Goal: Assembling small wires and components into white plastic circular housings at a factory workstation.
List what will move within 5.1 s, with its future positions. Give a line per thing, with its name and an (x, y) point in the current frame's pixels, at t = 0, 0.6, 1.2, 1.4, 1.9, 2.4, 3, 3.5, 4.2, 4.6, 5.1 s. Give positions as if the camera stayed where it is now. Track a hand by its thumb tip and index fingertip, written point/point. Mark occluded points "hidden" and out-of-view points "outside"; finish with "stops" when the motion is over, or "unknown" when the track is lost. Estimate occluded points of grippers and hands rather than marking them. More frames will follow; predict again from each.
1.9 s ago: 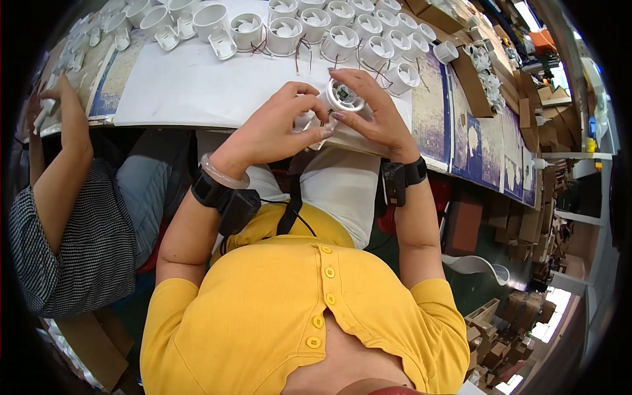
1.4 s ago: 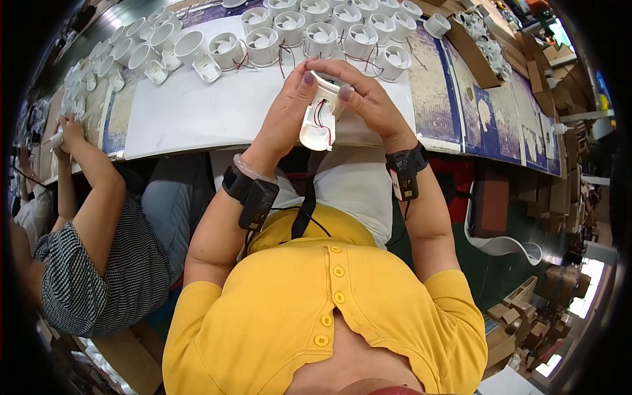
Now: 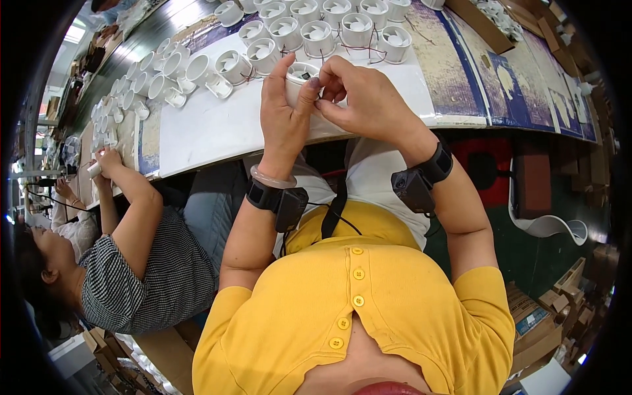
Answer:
white fan housing with handle and wired insert: (303, 87) (301, 91) (305, 95) (305, 96) (312, 98) (316, 107) (313, 107) (318, 109) (317, 113) (315, 110) (323, 111)
left hand: (313, 82)/(291, 58) (306, 82)/(289, 58) (288, 79)/(293, 64) (290, 80)/(292, 64) (294, 83)/(298, 66) (333, 127)/(311, 78) (325, 124)/(307, 78) (329, 122)/(319, 80) (337, 122)/(319, 82) (335, 119)/(315, 79) (344, 121)/(323, 80)
right hand: (322, 102)/(327, 84) (324, 98)/(328, 81) (325, 100)/(326, 100) (324, 104)/(331, 102) (326, 90)/(328, 89) (330, 86)/(333, 85) (335, 91)/(347, 94) (322, 91)/(344, 109) (336, 86)/(327, 76) (333, 110)/(319, 100) (323, 87)/(321, 83)

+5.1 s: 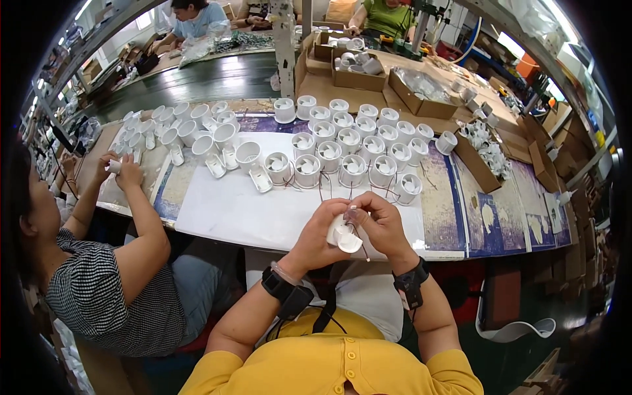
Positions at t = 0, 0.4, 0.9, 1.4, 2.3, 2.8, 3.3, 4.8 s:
white fan housing with handle and wired insert: (343, 233) (350, 234) (352, 227) (355, 231) (353, 224) (358, 223) (356, 225) (352, 226)
left hand: (355, 244)/(350, 209) (360, 240)/(355, 205) (361, 239)/(354, 202) (364, 242)/(357, 204) (365, 237)/(335, 181) (370, 238)/(343, 188) (366, 238)/(345, 190) (363, 231)/(344, 189)
right hand: (349, 215)/(348, 211) (359, 207)/(358, 205) (360, 206)/(360, 198) (360, 219)/(354, 214) (355, 194)/(338, 200) (360, 194)/(350, 196) (356, 199)/(347, 197) (347, 199)/(341, 198)

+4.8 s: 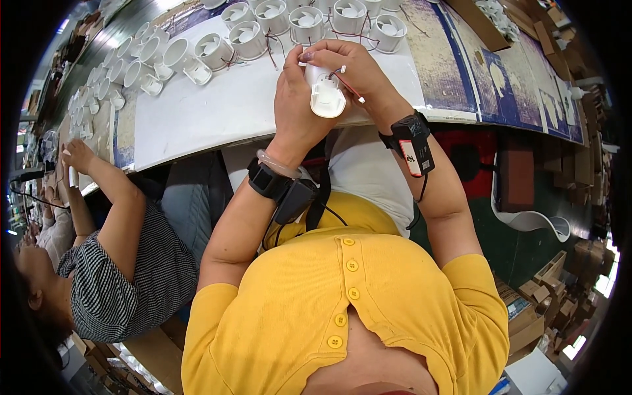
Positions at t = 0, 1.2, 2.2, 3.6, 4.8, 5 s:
white fan housing with handle and wired insert: (324, 89) (312, 81) (312, 73) (312, 80) (324, 67) (319, 71)
left hand: (341, 92)/(301, 46) (342, 86)/(303, 44) (334, 82)/(305, 54) (335, 91)/(311, 62) (300, 64)/(309, 37) (293, 60)/(306, 41)
right hand: (308, 57)/(301, 58) (324, 55)/(309, 45) (322, 58)/(313, 46) (313, 50)/(308, 69) (345, 42)/(324, 39) (343, 43)/(322, 43)

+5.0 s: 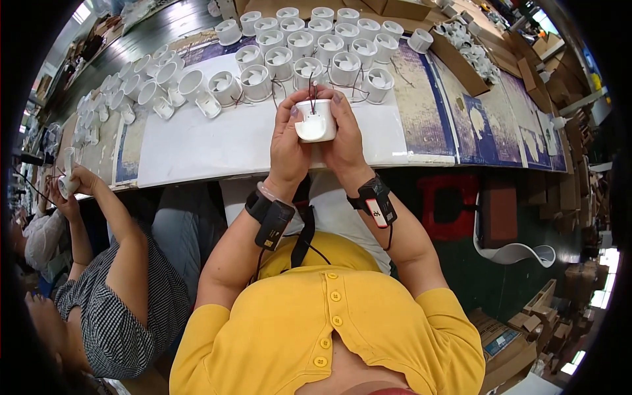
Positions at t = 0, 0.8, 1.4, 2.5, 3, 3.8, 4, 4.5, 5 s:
white fan housing with handle and wired insert: (315, 120) (315, 138) (316, 132) (303, 116) (318, 125) (314, 121) (316, 130) (304, 129) (128, 139)
left hand: (294, 109)/(306, 93) (289, 114)/(306, 105) (286, 107)/(307, 107) (315, 131)/(287, 93) (319, 144)/(297, 102) (310, 142)/(298, 102) (318, 148)/(307, 106) (296, 156)/(280, 110) (147, 155)/(119, 145)
right hand: (337, 97)/(320, 96) (327, 113)/(319, 100) (349, 104)/(327, 107) (381, 89)/(360, 82) (353, 91)/(323, 95) (348, 89)/(321, 94) (332, 106)/(316, 107) (343, 97)/(321, 93) (408, 96)/(385, 93)

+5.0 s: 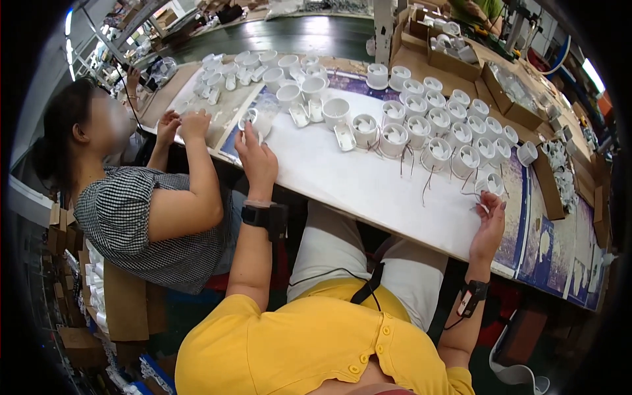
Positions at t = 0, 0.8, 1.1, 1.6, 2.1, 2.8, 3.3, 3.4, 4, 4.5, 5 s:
white fan housing with handle and grille: (337, 116) (334, 129) (340, 145) (383, 161) (411, 178) (407, 185) (413, 186) (414, 187) (412, 179) (401, 198) (401, 198)
white fan insert with wires: (490, 187) (490, 187) (490, 187) (490, 187) (457, 185) stops
white fan insert with wires: (527, 153) (527, 153) (527, 153) (527, 153) (527, 153) (524, 153) (519, 152) (519, 154) (489, 138) (470, 132) (482, 139)
white fan insert with wires: (394, 140) (394, 140) (394, 140) (394, 140) (394, 140) (394, 140) (394, 140) (394, 140) (394, 140) (386, 136) (360, 115)
white fan insert with wires: (364, 130) (364, 130) (364, 130) (364, 130) (364, 130) (364, 130) (364, 130) (364, 130) (364, 130) (364, 130) (337, 128)
left hand: (264, 145)/(244, 122) (351, 163)/(339, 156) (338, 169)/(324, 152) (357, 177)/(361, 157) (392, 200)/(393, 164) (391, 203)/(391, 170) (396, 206)/(396, 173) (397, 206)/(398, 173) (396, 201)/(396, 169) (402, 150)/(406, 149) (383, 118)/(386, 121)
right hand: (503, 204)/(486, 194) (484, 205)/(468, 200) (483, 206)/(468, 200) (494, 197)/(505, 188) (441, 191)/(460, 168) (519, 148)/(537, 154) (518, 142)/(525, 142) (516, 143)/(523, 142) (482, 132)/(492, 129) (464, 127)/(468, 120) (473, 191)/(489, 153)

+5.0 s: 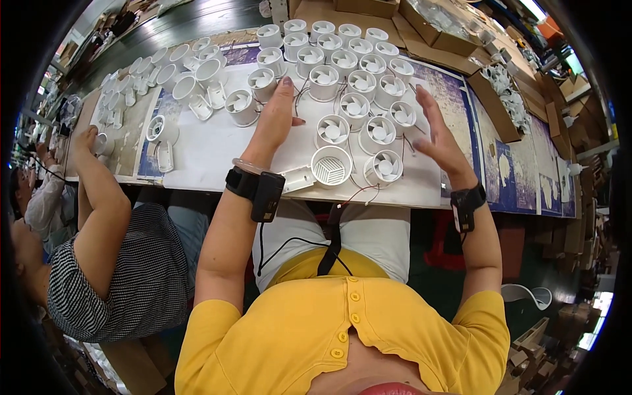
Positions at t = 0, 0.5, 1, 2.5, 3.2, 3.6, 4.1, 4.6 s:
white fan housing with handle and grille: (330, 167) (330, 167) (325, 165) (321, 130) (332, 130) (333, 124) (342, 122) (348, 121)
white fan insert with wires: (384, 168) (383, 144) (357, 108) (350, 93) stops
white fan insert with wires: (333, 132) (333, 132) (333, 132) (405, 120) (403, 125) (381, 132) (375, 142) (382, 139)
white fan insert with wires: (378, 134) (369, 118) (325, 104) (317, 91) stops
white fan insert with wires: (263, 84) (245, 85) stops
left hand: (289, 79)/(295, 80) (312, 155)/(287, 114) (312, 186)/(304, 147) (332, 151)/(311, 122) (336, 150)/(309, 111) (334, 146)/(309, 105) (332, 141)/(318, 112) (333, 145)/(325, 115)
right hand: (412, 133)/(422, 88) (374, 161)/(401, 101) (346, 122)/(362, 76) (386, 128)/(407, 104) (373, 130)/(415, 106) (353, 139)/(394, 107) (366, 143)/(380, 118) (378, 142)/(384, 119)

